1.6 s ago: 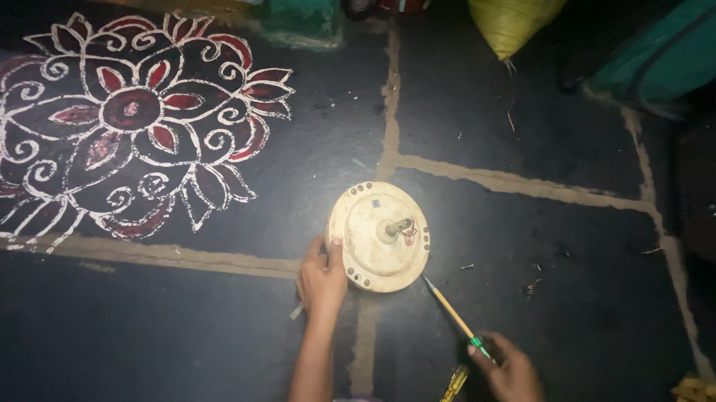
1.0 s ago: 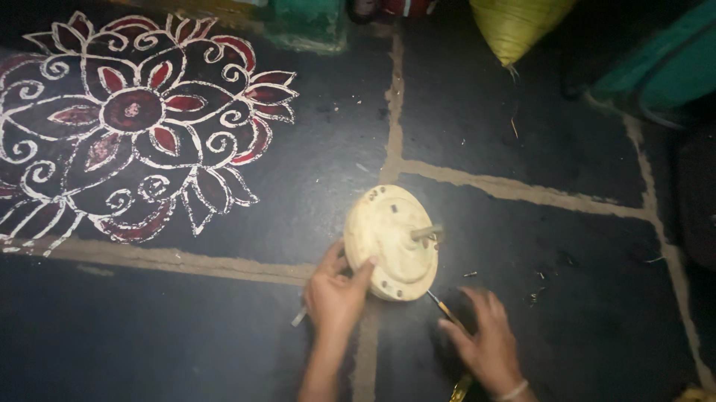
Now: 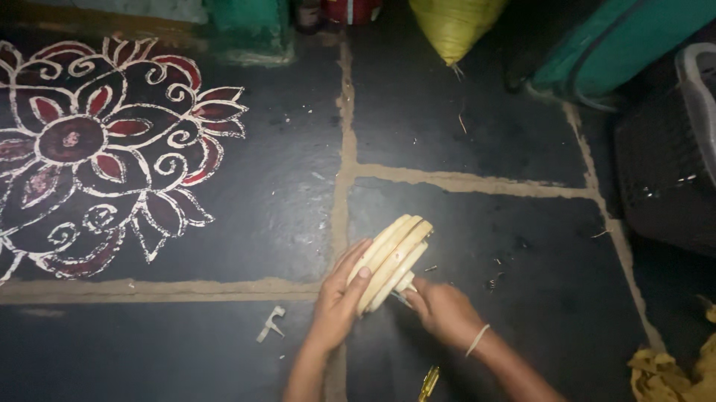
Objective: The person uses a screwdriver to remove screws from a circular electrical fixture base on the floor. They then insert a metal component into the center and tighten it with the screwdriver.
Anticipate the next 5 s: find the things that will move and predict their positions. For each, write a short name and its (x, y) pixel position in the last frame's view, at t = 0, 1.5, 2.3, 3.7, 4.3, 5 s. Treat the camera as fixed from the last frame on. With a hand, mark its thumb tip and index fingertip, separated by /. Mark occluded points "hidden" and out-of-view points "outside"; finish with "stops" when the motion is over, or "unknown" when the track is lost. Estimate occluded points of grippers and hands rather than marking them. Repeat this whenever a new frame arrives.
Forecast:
round cream fan motor housing: (390, 264) (403, 273) (359, 264) (347, 269) stops
left hand: (366, 269)/(368, 243) (393, 284)/(390, 247) (328, 259)/(340, 235) (286, 268)/(312, 252) (285, 266)/(311, 249) (290, 261)/(303, 259)
right hand: (406, 294)/(410, 291) (435, 227)/(418, 217) (373, 199)/(376, 202) (414, 241)/(390, 232) (422, 248)/(400, 236) (459, 302)/(468, 288)

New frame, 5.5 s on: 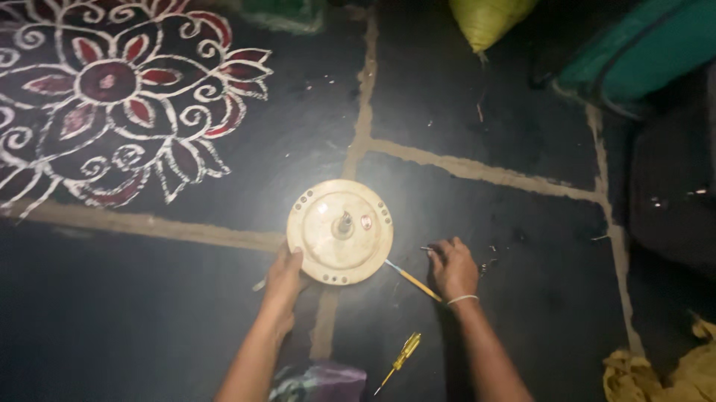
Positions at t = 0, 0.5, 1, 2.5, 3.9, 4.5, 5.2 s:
green-handled screwdriver with yellow shaft: (428, 291) (428, 291) (428, 291) (428, 291) (439, 294) (404, 291) (396, 293)
small metal screw: (425, 248) (404, 276) (369, 284) (344, 282) (353, 280) stops
left hand: (298, 252)/(294, 240) (304, 259)/(313, 258) (302, 248)/(304, 245) stops
right hand: (431, 251)/(438, 241) (412, 283)/(411, 272) (378, 288)/(377, 279) (338, 290)/(348, 278) (493, 318)/(494, 296) (445, 310)/(449, 287) (435, 308)/(436, 293)

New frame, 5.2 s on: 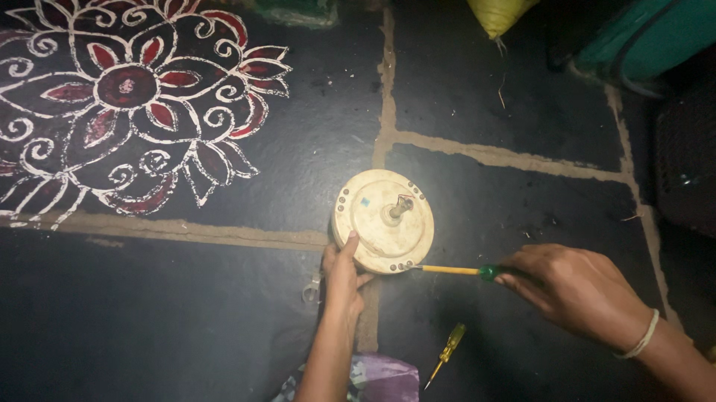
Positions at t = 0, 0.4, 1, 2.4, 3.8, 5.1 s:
green-handled screwdriver with yellow shaft: (465, 271) (464, 269) (450, 262) (450, 269) (459, 267) (444, 291)
right hand: (502, 285)/(499, 272) (502, 284)/(500, 266) (482, 272)/(490, 254) (488, 285)/(503, 268) (494, 282)/(493, 263) (459, 295)/(475, 305)

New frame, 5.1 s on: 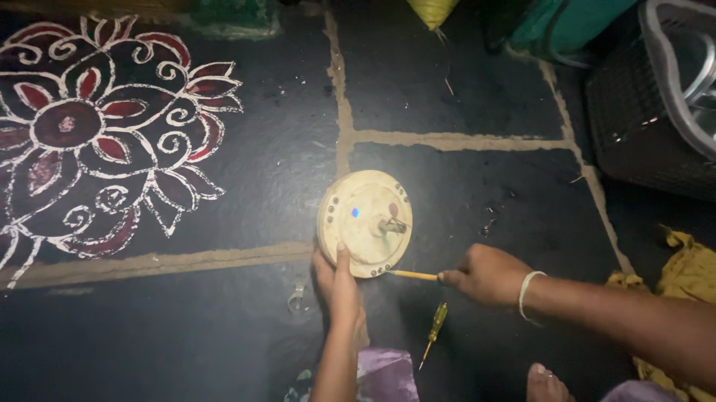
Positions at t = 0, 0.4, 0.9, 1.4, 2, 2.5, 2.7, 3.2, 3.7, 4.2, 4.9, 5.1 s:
green-handled screwdriver with yellow shaft: (428, 277) (453, 270) (449, 269) (437, 261) (438, 261) (437, 262) (430, 269) (423, 260) (457, 262) (450, 266) (439, 277) (434, 276)
right hand: (443, 278)/(459, 284) (482, 292)/(495, 280) (487, 286)/(480, 262) (488, 265)/(464, 250) (486, 268)/(462, 255) (481, 271)/(455, 258) (463, 273)/(456, 261) (435, 264)/(444, 256) (483, 278)/(491, 260) (473, 278)/(489, 266) (483, 291)/(469, 269) (481, 293)/(469, 273)

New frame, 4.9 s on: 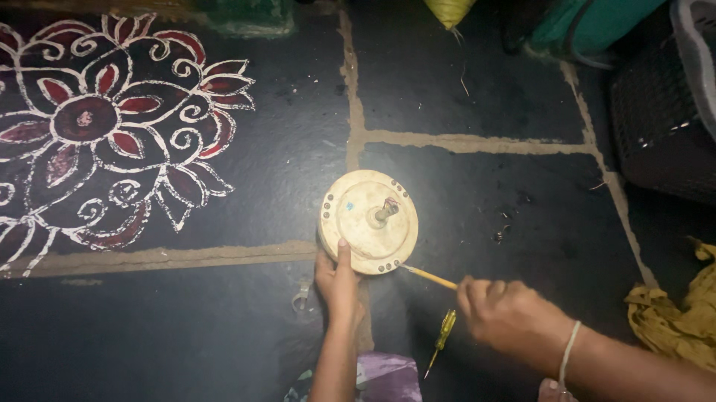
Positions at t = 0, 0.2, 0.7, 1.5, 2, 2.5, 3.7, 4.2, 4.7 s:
green-handled screwdriver with yellow shaft: (445, 283) (441, 281) (440, 278) (488, 223) (480, 257) (457, 276) stops
small grey bracket with ring: (302, 299) (302, 299) (302, 299) (302, 299) (302, 299) (302, 299) (290, 275) (378, 236) (371, 225)
short dark screw: hidden hidden hidden hidden hidden (499, 206) (447, 214) (425, 231) (400, 229)
left hand: (342, 243)/(337, 234) (341, 244)/(334, 231) (344, 246)/(339, 235) (428, 324)/(359, 267) (431, 321)/(362, 262) (422, 323)/(355, 263) (287, 288)/(281, 271) (355, 227)/(359, 233) (361, 224)/(359, 218)
right hand: (491, 300)/(476, 276) (488, 302)/(476, 280) (474, 298)/(465, 288) (511, 240)/(513, 226) (501, 283)/(502, 265) (503, 207)/(507, 198) (449, 219)/(446, 209) (430, 234)/(426, 226) (407, 226)/(402, 220)

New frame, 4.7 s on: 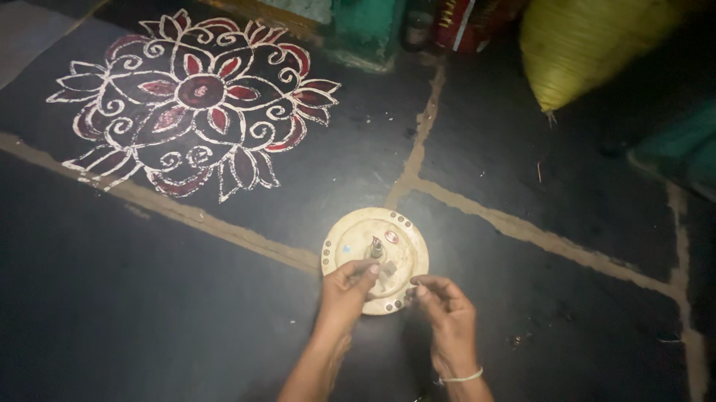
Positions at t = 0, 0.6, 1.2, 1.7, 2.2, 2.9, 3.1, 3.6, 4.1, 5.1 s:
small grey bracket with ring: (381, 272) (379, 263) (386, 281) (402, 293) (393, 285) (379, 263) stops
short dark screw: (412, 290) (400, 291) (395, 291) hidden hidden hidden hidden hidden hidden hidden
left hand: (377, 269)/(379, 264) (374, 263)/(366, 250) (375, 278)/(368, 268) (384, 297)/(389, 288) (377, 294)/(382, 275) (383, 282)/(373, 256) (381, 281)/(372, 255) (380, 276)/(372, 247) (381, 281)/(372, 255) (379, 283)/(372, 255)
right hand: (420, 290)/(419, 282) (405, 297)/(402, 290) (401, 298)/(397, 290) (421, 291)/(416, 285) (409, 292)/(407, 284) (393, 274)/(392, 267) (393, 274)/(393, 266) (387, 272)/(391, 266) (385, 272)/(386, 266) (385, 273)/(382, 261)

